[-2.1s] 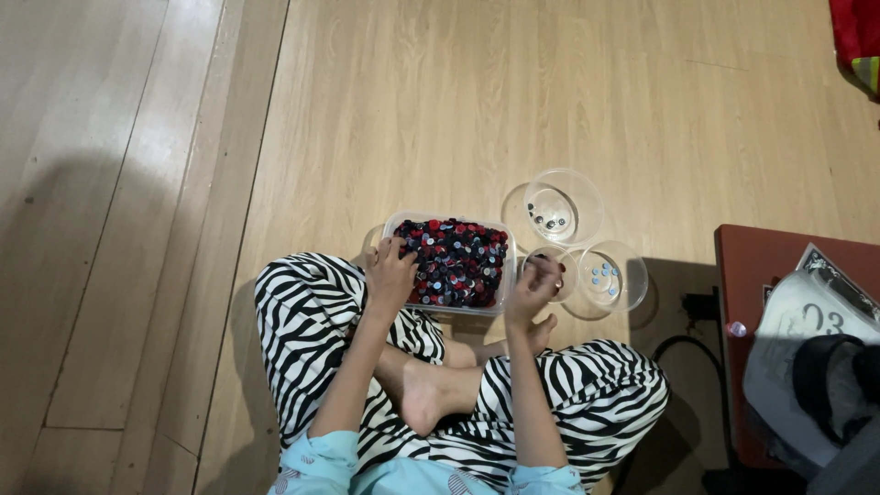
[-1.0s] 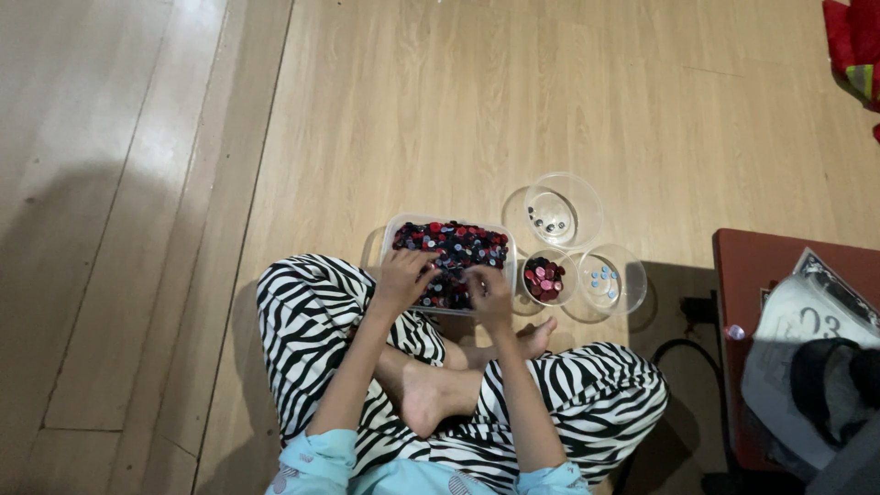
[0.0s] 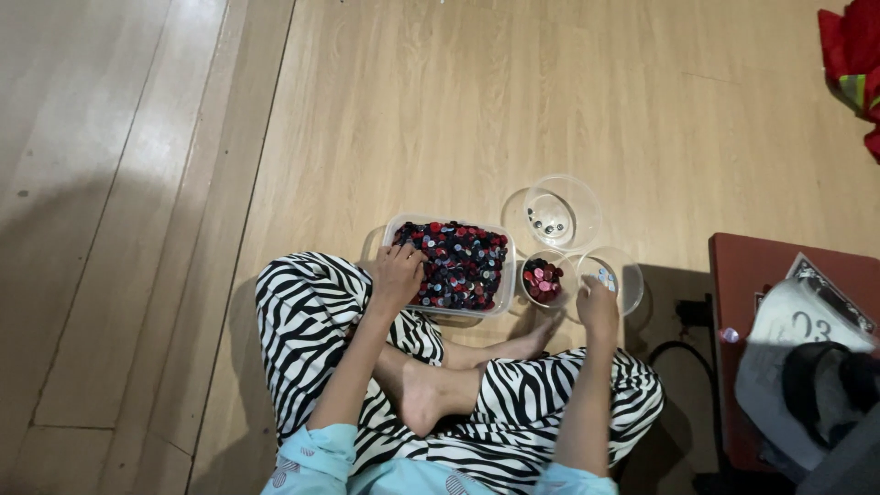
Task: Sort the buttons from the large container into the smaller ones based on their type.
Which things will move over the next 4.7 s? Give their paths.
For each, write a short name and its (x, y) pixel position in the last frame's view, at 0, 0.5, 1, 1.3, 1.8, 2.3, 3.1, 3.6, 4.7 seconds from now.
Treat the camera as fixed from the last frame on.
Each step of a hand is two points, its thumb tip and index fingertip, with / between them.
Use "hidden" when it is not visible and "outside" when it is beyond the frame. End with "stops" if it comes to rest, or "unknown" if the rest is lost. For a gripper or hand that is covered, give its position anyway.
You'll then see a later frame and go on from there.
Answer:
clear round plastic tub: (608, 281) (603, 307) (605, 306) (605, 306) (603, 306) (603, 306) (527, 243) (460, 261) (602, 308)
bunch of light blue buttons: (605, 279) (593, 306) (594, 309) (588, 311) (583, 316) (589, 310) (514, 242) (446, 266) hidden
left hand: (422, 262)/(423, 261) (421, 262)/(422, 261) (423, 263)/(424, 263) (422, 262)/(424, 263) (422, 262)/(424, 262) (425, 263)/(427, 262) (431, 257)/(442, 251) (446, 241)/(459, 244) (541, 307)/(546, 323)
right hand: (585, 291)/(583, 279) (604, 309)/(603, 287) (608, 312)/(607, 301) (602, 316)/(600, 312) (611, 295)/(625, 285) (622, 326)/(631, 317) (550, 260)/(562, 248) (505, 273)/(511, 272) (625, 334)/(637, 323)

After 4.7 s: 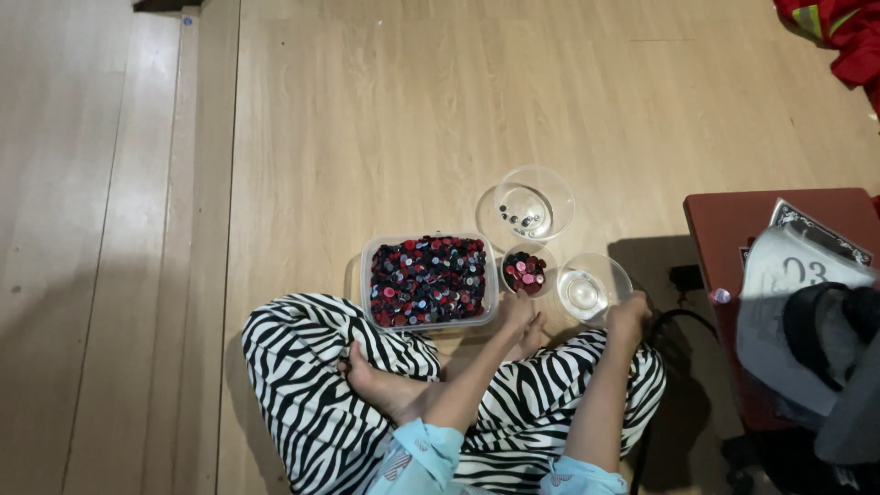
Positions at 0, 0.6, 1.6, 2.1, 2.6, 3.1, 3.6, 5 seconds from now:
clear round plastic tub: (593, 287) (559, 276) (555, 269) stops
small clear cup of dark and red buttons: (527, 271) (497, 255) (480, 273) (477, 269) (471, 270) (470, 280) stops
bunch of pink buttons: hidden hidden hidden hidden (463, 290) (546, 260) (552, 259) (544, 252)
left hand: (529, 299)/(537, 314) (499, 290)/(504, 313) (471, 297)/(477, 320) (471, 296)/(477, 321) (458, 292)/(461, 314) (427, 275)/(439, 291) (440, 259)/(444, 269) (446, 275)/(445, 264)
right hand: (620, 309)/(630, 296) (584, 290)/(599, 273) (479, 299)/(471, 282) (473, 295)/(464, 283) (465, 289)/(456, 285) (539, 264)/(540, 251) (558, 262)/(561, 250) (475, 301)/(470, 297)

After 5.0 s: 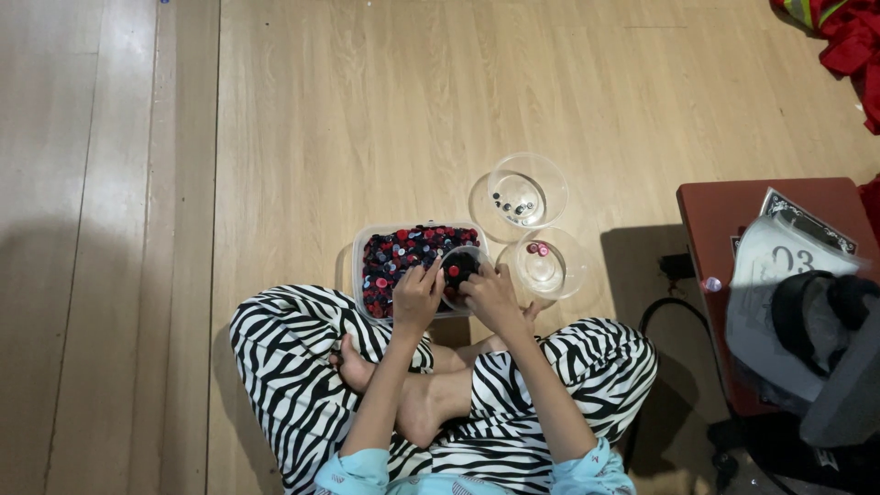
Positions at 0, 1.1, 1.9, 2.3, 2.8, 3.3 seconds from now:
right hand: (469, 297)/(464, 292) (559, 248)/(560, 236) (472, 297)/(478, 295) (525, 263)/(523, 254) (474, 283)/(471, 272) (563, 245)/(569, 239)

